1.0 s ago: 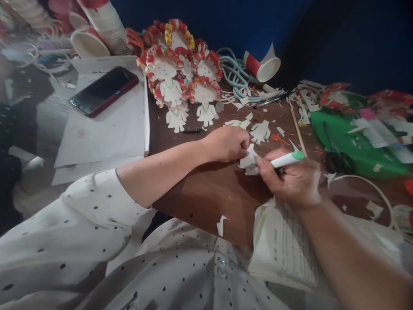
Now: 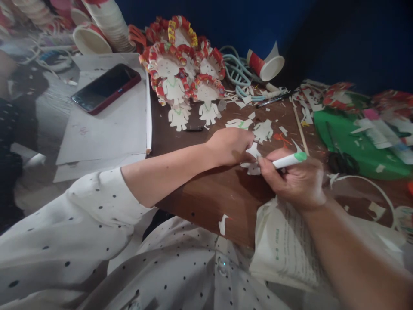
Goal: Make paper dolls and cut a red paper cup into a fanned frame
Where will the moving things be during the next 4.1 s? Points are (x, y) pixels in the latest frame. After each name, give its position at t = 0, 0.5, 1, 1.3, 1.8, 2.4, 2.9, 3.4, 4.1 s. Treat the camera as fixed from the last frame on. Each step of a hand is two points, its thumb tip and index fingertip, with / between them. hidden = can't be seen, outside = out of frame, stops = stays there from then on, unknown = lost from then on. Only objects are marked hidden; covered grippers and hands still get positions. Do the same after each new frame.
white marker with green end: (282, 163) (283, 162) (283, 162) (283, 161) (284, 161) (285, 160) (289, 157) (293, 156) (286, 157)
right hand: (259, 159)/(264, 168) (261, 159)/(264, 168) (262, 158)/(266, 168) (263, 158)/(267, 168) (264, 157)/(268, 165) (265, 155)/(269, 163) (270, 153)/(272, 163) (275, 151)/(277, 163) (269, 153)/(272, 164)

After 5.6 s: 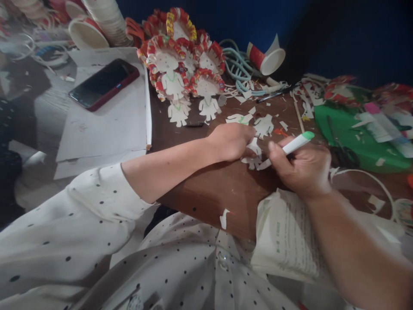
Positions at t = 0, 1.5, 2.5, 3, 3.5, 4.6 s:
white marker with green end: (287, 150) (287, 150) (336, 133) (314, 137) (296, 144) (308, 136)
white paper doll body cutout: (254, 153) (255, 153) (267, 140) (271, 128) (270, 131) (296, 114)
left hand: (252, 154)/(247, 147) (252, 154)/(247, 146) (267, 138)/(252, 139) (269, 125)/(252, 128) (271, 126)/(262, 127) (241, 115)/(240, 110)
right hand: (270, 146)/(276, 163) (271, 146)/(272, 158) (336, 115)/(309, 138) (301, 122)/(300, 142) (280, 134)/(277, 137) (302, 127)/(294, 135)

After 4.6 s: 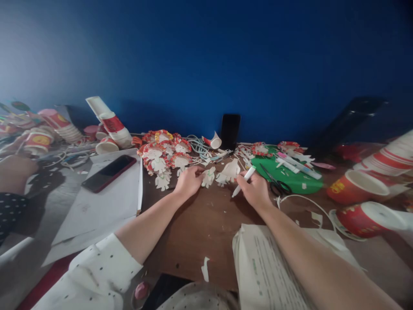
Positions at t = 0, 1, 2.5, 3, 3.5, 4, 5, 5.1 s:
white marker with green end: (244, 181) (243, 181) (262, 182) (254, 182) (253, 184) stops
white paper doll body cutout: (232, 170) (230, 171) (239, 195) stops
left hand: (204, 175)/(204, 172) (207, 175)/(207, 173) (236, 212)/(238, 211) (239, 218)/(237, 219) stops
right hand: (238, 176)/(238, 182) (237, 176)/(236, 180) (252, 177)/(253, 183) (245, 179)/(247, 184) (243, 182)/(245, 185) stops

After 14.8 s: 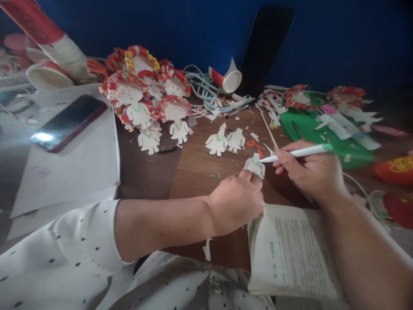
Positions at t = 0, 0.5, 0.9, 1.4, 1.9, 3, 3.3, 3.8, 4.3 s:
white marker with green end: (296, 154) (296, 153) (295, 153) (296, 153) (313, 152) (303, 153) (306, 152) (312, 168) (305, 168)
white paper doll body cutout: (255, 167) (255, 167) (255, 167) (255, 167) (255, 167) (265, 153) (259, 155) (257, 151) (256, 153)
left hand: (253, 197)/(248, 195) (252, 196)/(248, 195) (252, 196)/(248, 195) (252, 196)/(248, 195) (251, 195)/(248, 195) (257, 156)/(253, 146) (263, 151)/(252, 157) (260, 148)/(253, 152) (258, 148)/(252, 154)
right hand: (276, 151)/(277, 157) (276, 151)/(277, 155) (276, 151)/(277, 155) (276, 149)/(277, 154) (290, 147)/(286, 146) (280, 155)/(286, 145) (291, 152)/(294, 139) (290, 163)/(290, 147) (285, 162)/(283, 152)

